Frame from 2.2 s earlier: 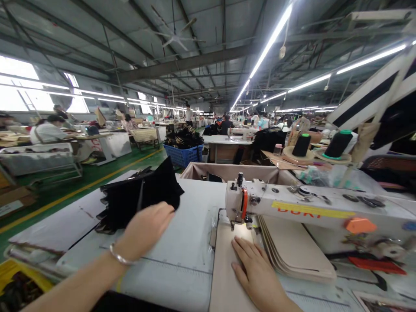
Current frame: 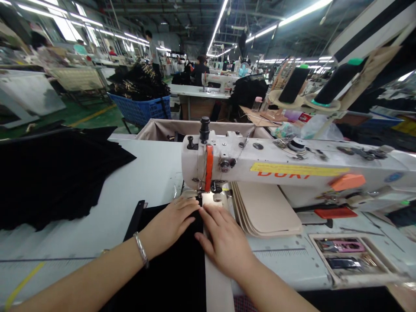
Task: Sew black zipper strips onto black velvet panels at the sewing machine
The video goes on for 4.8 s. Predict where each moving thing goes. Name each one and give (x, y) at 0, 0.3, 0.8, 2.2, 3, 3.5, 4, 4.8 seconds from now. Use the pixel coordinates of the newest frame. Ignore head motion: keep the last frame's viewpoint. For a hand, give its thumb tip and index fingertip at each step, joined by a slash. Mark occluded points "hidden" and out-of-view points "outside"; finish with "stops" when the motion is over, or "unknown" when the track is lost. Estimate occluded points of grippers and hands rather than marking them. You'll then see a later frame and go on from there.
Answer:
black velvet panel with zipper: (168, 264) (169, 264) (164, 255) (160, 238) (166, 201) (169, 184) (171, 171) (170, 169)
beige rounded panel: (217, 279) (217, 277) (213, 238) (212, 239) (211, 212) (209, 203) (208, 197) (207, 198)
left hand: (193, 218)/(202, 208) (193, 214)/(201, 207) (182, 292)/(201, 263) (187, 269)/(207, 251) (182, 242)/(199, 241) (186, 216)/(198, 218) (190, 199)/(198, 201) (190, 198)/(201, 200)
right hand: (200, 235)/(200, 210) (200, 233)/(200, 209) (202, 284)/(200, 255) (203, 306)/(196, 279) (204, 259)/(196, 238) (202, 239)/(198, 219) (199, 223)/(200, 203) (200, 222)/(200, 202)

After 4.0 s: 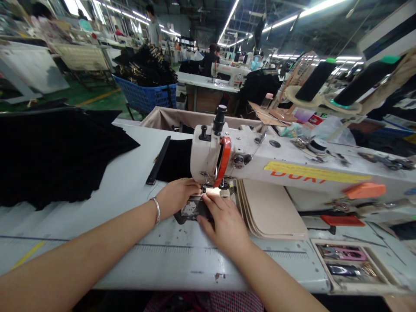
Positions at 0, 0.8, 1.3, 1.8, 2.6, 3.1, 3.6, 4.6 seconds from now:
beige rounded panel: (273, 211) (273, 211) (273, 211) (273, 207) (277, 209) (281, 219) (205, 283) (199, 258)
right hand: (201, 217)/(204, 197) (202, 216)/(203, 196) (203, 218)/(199, 204) (256, 233)/(268, 203) (266, 232)/(272, 222) (279, 267)/(264, 244) unknown

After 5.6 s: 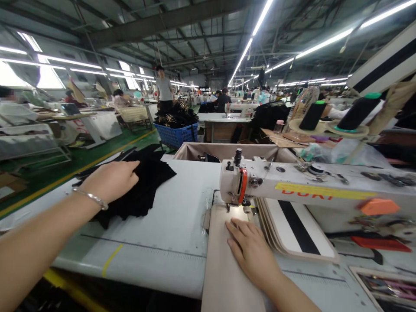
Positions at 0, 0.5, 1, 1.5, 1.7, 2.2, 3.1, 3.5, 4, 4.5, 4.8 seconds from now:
beige rounded panel: (231, 264) (233, 267) (251, 291) (249, 286) (249, 286) (248, 292) (248, 278) (247, 276) (247, 275) (246, 265) (242, 247)
black velvet panel with zipper: (130, 184) (181, 257) (203, 270) (200, 268) (201, 267) (200, 267) (200, 266) (200, 261) (201, 259) (200, 253) (202, 236)
left hand: (141, 180)/(145, 172) (199, 208)/(194, 206) (222, 215)/(223, 215) (223, 210)/(223, 211) (223, 213)/(224, 211) (222, 222)/(228, 216) outside (224, 274)/(240, 254) outside outside/(237, 311) (223, 285)/(236, 283)
right hand: (233, 240)/(226, 223) (232, 234)/(228, 219) (235, 232)/(229, 217) (228, 233)/(229, 213) (228, 234)/(229, 215) (229, 233)/(229, 216) outside outside outside outside (242, 295)/(233, 285)

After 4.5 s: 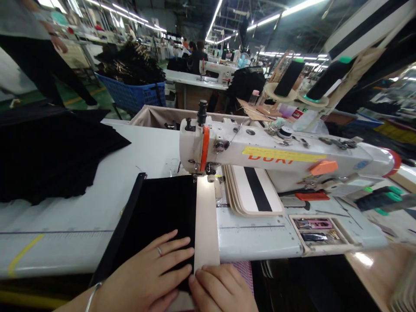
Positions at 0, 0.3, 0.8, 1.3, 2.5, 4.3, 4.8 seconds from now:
beige rounded panel: (207, 232) (205, 216) (203, 198) (204, 190) (202, 183) hidden hidden
black velvet panel with zipper: (156, 230) (159, 212) (162, 188) (165, 171) (166, 153) hidden hidden
beige panel with black-and-white striped face: (255, 190) (255, 190) (255, 190) (255, 190) (255, 190) (182, 254) (192, 240)
left hand: (170, 282)/(194, 275) (181, 255)/(195, 250) (181, 229)/(195, 226) (182, 206)/(193, 206) (185, 183)/(192, 187) (164, 274)/(162, 286) (189, 204)/(198, 193)
right hand: (200, 286)/(190, 280) (199, 262)/(190, 254) (202, 238)/(191, 226) (203, 219)/(195, 208) (200, 201)/(195, 189) (205, 272)/(187, 257) (212, 237)/(198, 226)

